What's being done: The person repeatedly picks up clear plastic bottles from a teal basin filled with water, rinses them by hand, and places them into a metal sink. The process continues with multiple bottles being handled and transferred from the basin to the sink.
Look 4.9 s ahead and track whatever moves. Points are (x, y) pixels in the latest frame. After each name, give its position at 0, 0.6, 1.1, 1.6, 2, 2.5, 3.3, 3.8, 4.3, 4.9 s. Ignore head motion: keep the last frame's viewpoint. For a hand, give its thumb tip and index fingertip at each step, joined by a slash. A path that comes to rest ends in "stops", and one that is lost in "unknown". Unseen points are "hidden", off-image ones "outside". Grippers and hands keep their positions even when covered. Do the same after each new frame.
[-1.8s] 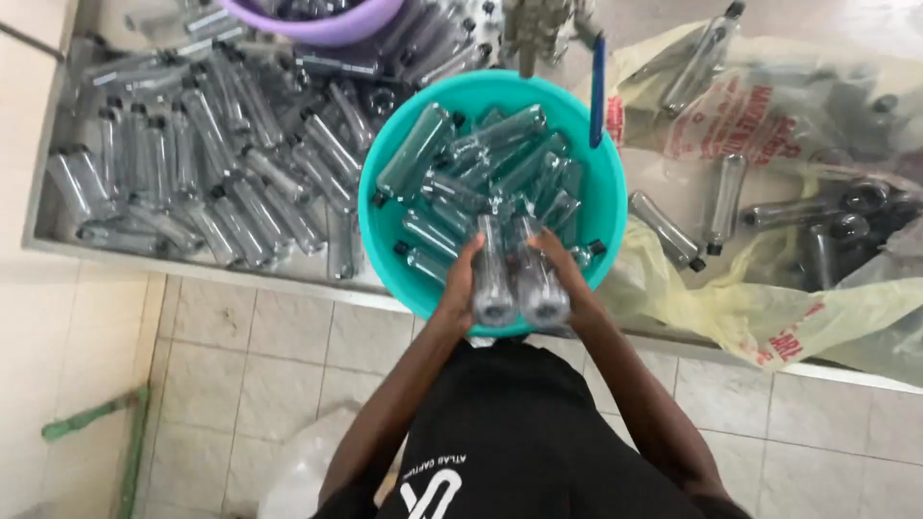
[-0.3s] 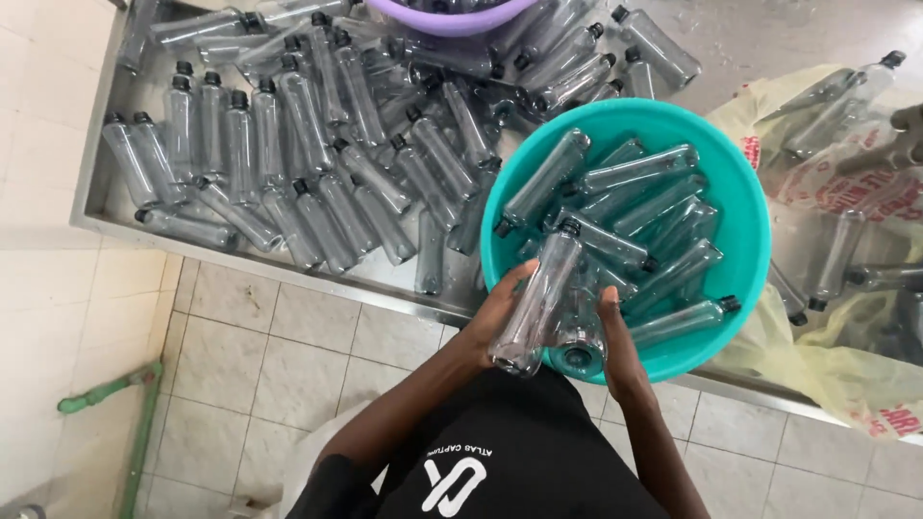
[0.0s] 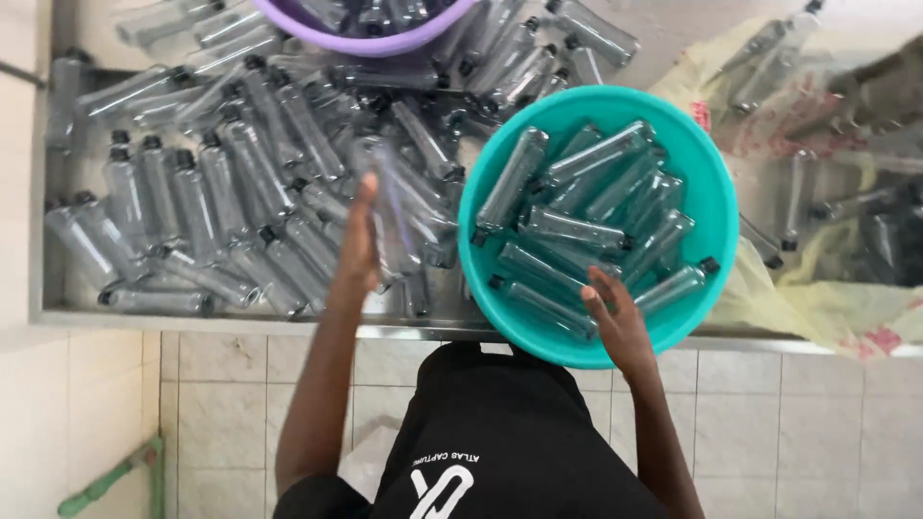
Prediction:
clear plastic bottle: (387, 205) (305, 130) stops
clear plastic bottle: (545, 271) (545, 271) (567, 286) (571, 268) (571, 268) (575, 267) (581, 262) (584, 262) stops
clear plastic bottle: (672, 288) (672, 288) (673, 304) (622, 263) (604, 265) (598, 267) (602, 263) (605, 263) stops
left hand: (367, 165)/(381, 170) (529, 260)/(541, 262) (550, 292)/(552, 263) (590, 263)/(567, 260) (595, 253)/(576, 259) (595, 253)/(576, 259) (602, 250)/(579, 257) (606, 248)/(581, 256) stops
right hand: (583, 291)/(592, 267) (668, 295)/(682, 311) (665, 277)/(690, 268) (601, 265)/(612, 251) (603, 246)/(616, 218) (599, 242)/(615, 218) (597, 237)/(614, 217) (596, 233)/(613, 217) stops

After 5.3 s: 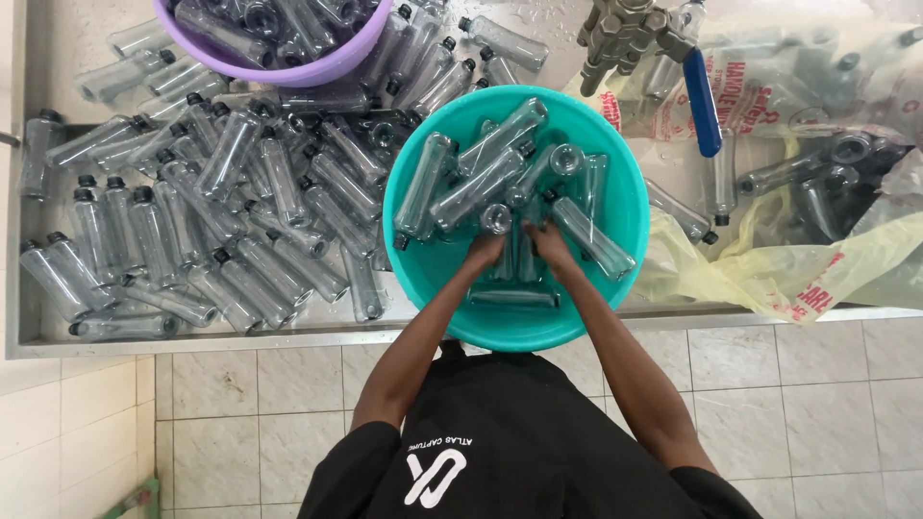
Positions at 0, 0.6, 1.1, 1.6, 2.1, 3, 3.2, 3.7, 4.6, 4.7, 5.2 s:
clear plastic bottle: (503, 252) (512, 262) (504, 273) (505, 290) (496, 283) (453, 287) (449, 294) (441, 289) hidden hidden hidden
clear plastic bottle: (529, 248) (551, 261) (548, 270) (549, 286) (546, 278) (572, 282) (584, 287) (534, 288) hidden hidden hidden
clear plastic bottle: hidden hidden hidden hidden hidden hidden hidden hidden (491, 295) (491, 295) (506, 279)
clear plastic bottle: hidden hidden hidden hidden hidden hidden hidden hidden (555, 250) (559, 256) (548, 267)
left hand: (520, 224)/(506, 244) (516, 245)/(506, 250) (512, 238)/(489, 223) (505, 258)/(503, 245) (500, 255)/(483, 241) (440, 259)/(474, 266) (436, 261)/(473, 268) (425, 258)/(472, 271) (471, 296)/(485, 298) (492, 289)/(498, 307) (505, 254)/(514, 278)
right hand: (522, 219)/(537, 215) (546, 237)/(576, 219) (557, 232)/(549, 222) (548, 257)/(557, 244) (540, 250)/(542, 234) (575, 258)/(531, 255) (582, 262)/(541, 254) (536, 265)/(491, 254) (565, 241)/(578, 240) (553, 243)/(579, 231) (523, 240)/(539, 233)

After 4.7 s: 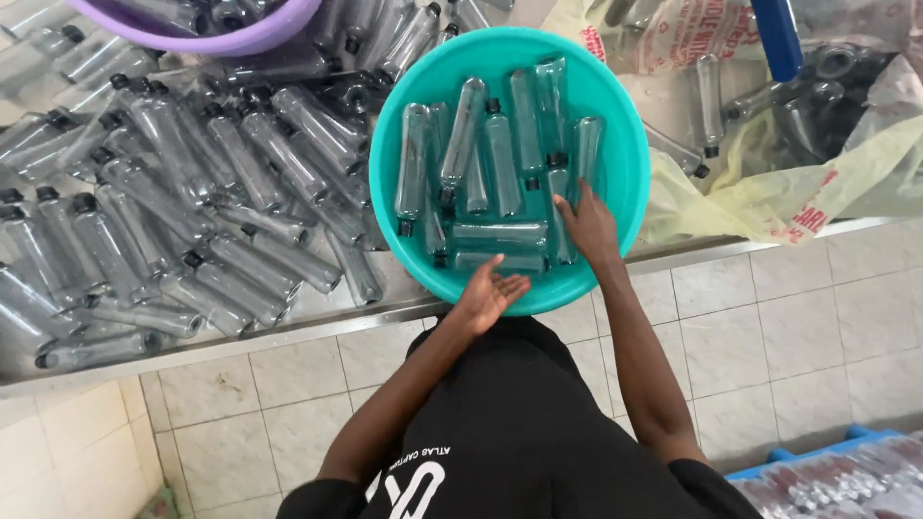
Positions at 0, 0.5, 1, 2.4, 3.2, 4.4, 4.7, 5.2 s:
clear plastic bottle: (499, 261) (507, 241) (515, 229) (509, 220) (511, 219) (538, 255) (542, 228) (536, 235)
clear plastic bottle: (561, 211) (549, 223) (530, 222) (521, 216) (527, 216) (582, 248) (596, 227) (579, 228)
left hand: (498, 254)/(503, 271) (502, 215)/(514, 239) (517, 188)/(523, 214) (525, 182)/(519, 203) (534, 180)/(521, 197) (554, 228)/(540, 228) (552, 194)/(505, 194) (537, 206)/(516, 189)
right hand: (555, 197)/(578, 181) (522, 199)/(534, 188) (517, 191)/(518, 175) (520, 189)/(518, 182) (519, 189)/(518, 184) (572, 215)/(575, 206) (569, 199)/(560, 171) (572, 191)/(550, 199)

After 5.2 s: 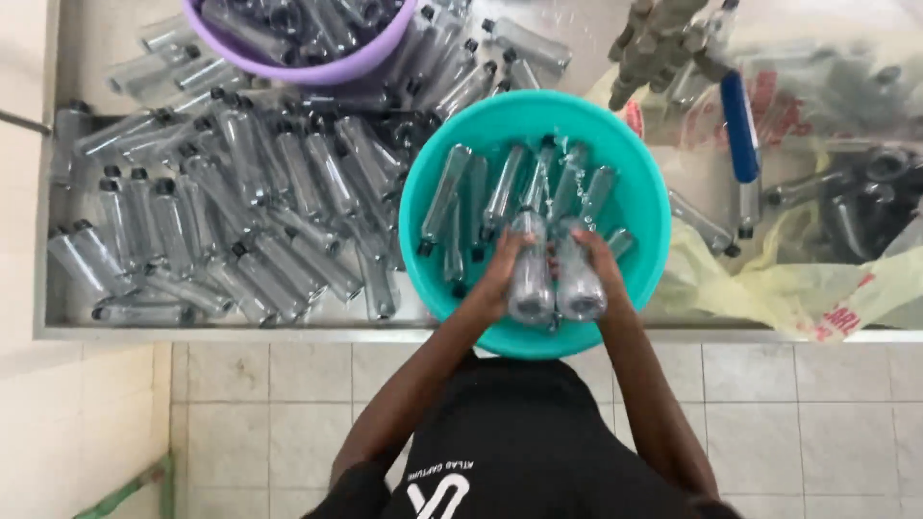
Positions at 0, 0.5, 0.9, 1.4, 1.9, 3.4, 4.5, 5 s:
clear plastic bottle: (529, 268) (533, 274) (534, 289) (541, 307) (569, 304) (398, 215) hidden hidden
clear plastic bottle: (577, 270) (579, 269) (605, 284) (644, 294) (648, 311) (430, 212) hidden hidden
purple plastic basin of bottles: (300, 24) (300, 24) (300, 24) (300, 24) (300, 24) outside (233, 39) (233, 39)
left hand: (534, 241)/(521, 222) (530, 237)/(550, 251) (529, 258)/(515, 239) (528, 266)/(560, 269) (561, 271)/(519, 255) (123, 7)/(139, 20) (129, 163)/(135, 164) (443, 247)/(454, 236)
right hand: (574, 233)/(554, 238) (577, 232)/(562, 246) (602, 241)/(563, 258) (640, 250)/(577, 266) (654, 268)/(585, 275) (447, 220)/(415, 191) (326, 67)/(338, 57) (620, 267)/(611, 249)

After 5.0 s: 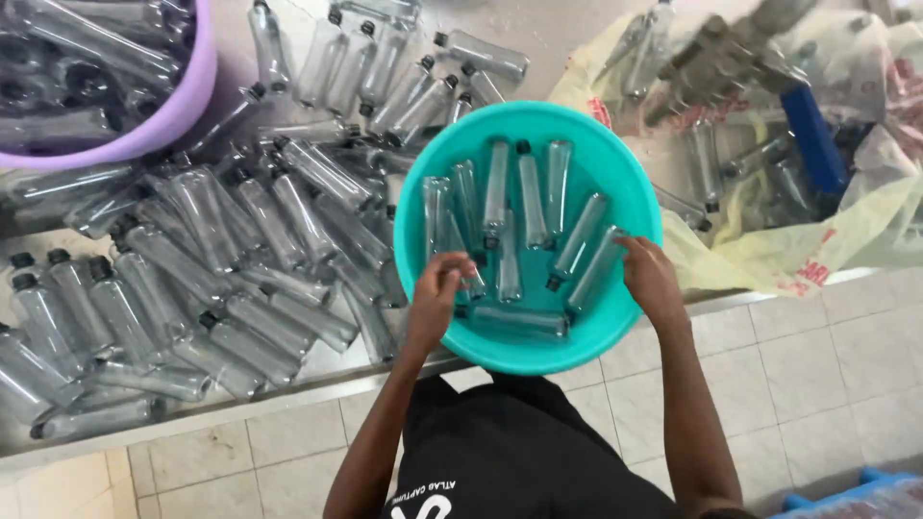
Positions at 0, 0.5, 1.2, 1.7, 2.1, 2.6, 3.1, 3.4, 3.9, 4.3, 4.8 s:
clear plastic bottle: (578, 239) (599, 213) (561, 246) (551, 240) (546, 232) (561, 235) (553, 239) stops
clear plastic bottle: (596, 272) (600, 254) (576, 250) (578, 217) (564, 222) (566, 227) (565, 231) (569, 231) (574, 231) stops
left hand: (456, 270)/(465, 257) (571, 298)/(571, 290) (578, 223)/(543, 227) (555, 208)/(550, 211) (550, 214)/(539, 219) (579, 201)/(549, 212) (566, 207)/(539, 215) stops
right hand: (625, 257)/(612, 240) (619, 268)/(571, 230) (558, 236)/(584, 201) (570, 197)/(582, 189) (567, 214)/(580, 191) (567, 216)/(580, 189) (566, 217)/(580, 193) (564, 217)/(577, 193) (570, 216)/(582, 197) (580, 215)/(587, 199) (581, 217)/(588, 197)

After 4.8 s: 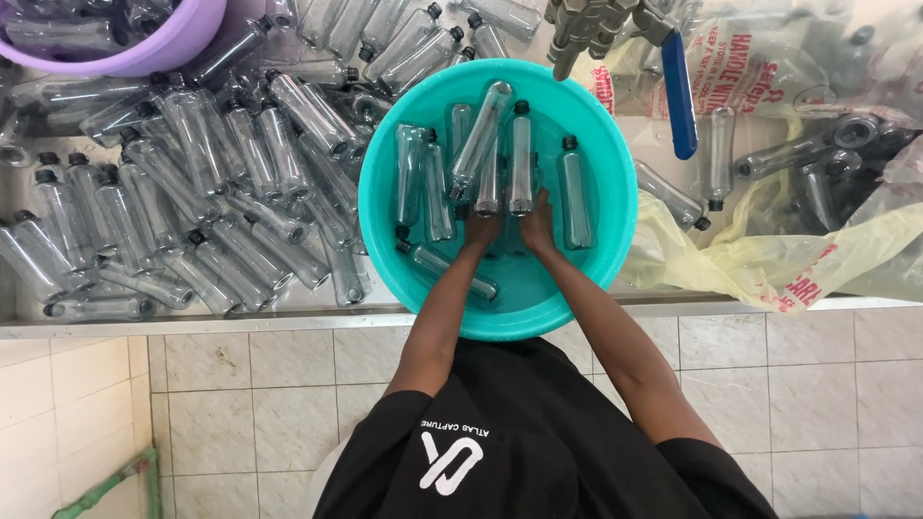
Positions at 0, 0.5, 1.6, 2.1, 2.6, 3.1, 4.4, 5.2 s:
clear plastic bottle: (493, 228) (492, 226) (499, 205) (499, 202) (497, 208) (503, 208) (485, 282) (480, 279)
clear plastic bottle: (521, 221) (523, 216) (555, 259) (557, 262) (556, 268) (558, 250) (553, 273) (539, 265)
left hand: (510, 201)/(489, 202) (505, 202)/(491, 194) (501, 204)/(522, 181) (499, 206)/(519, 182) (518, 189)/(496, 197) (518, 205)/(492, 187) (481, 233)/(516, 251) (466, 236)/(493, 251)
right hand: (523, 208)/(535, 189) (520, 204)/(536, 184) (562, 224)/(541, 247) (569, 227)/(544, 251) (571, 234)/(547, 255) (555, 239)/(566, 237) (550, 238)/(522, 248) (540, 231)/(508, 246)

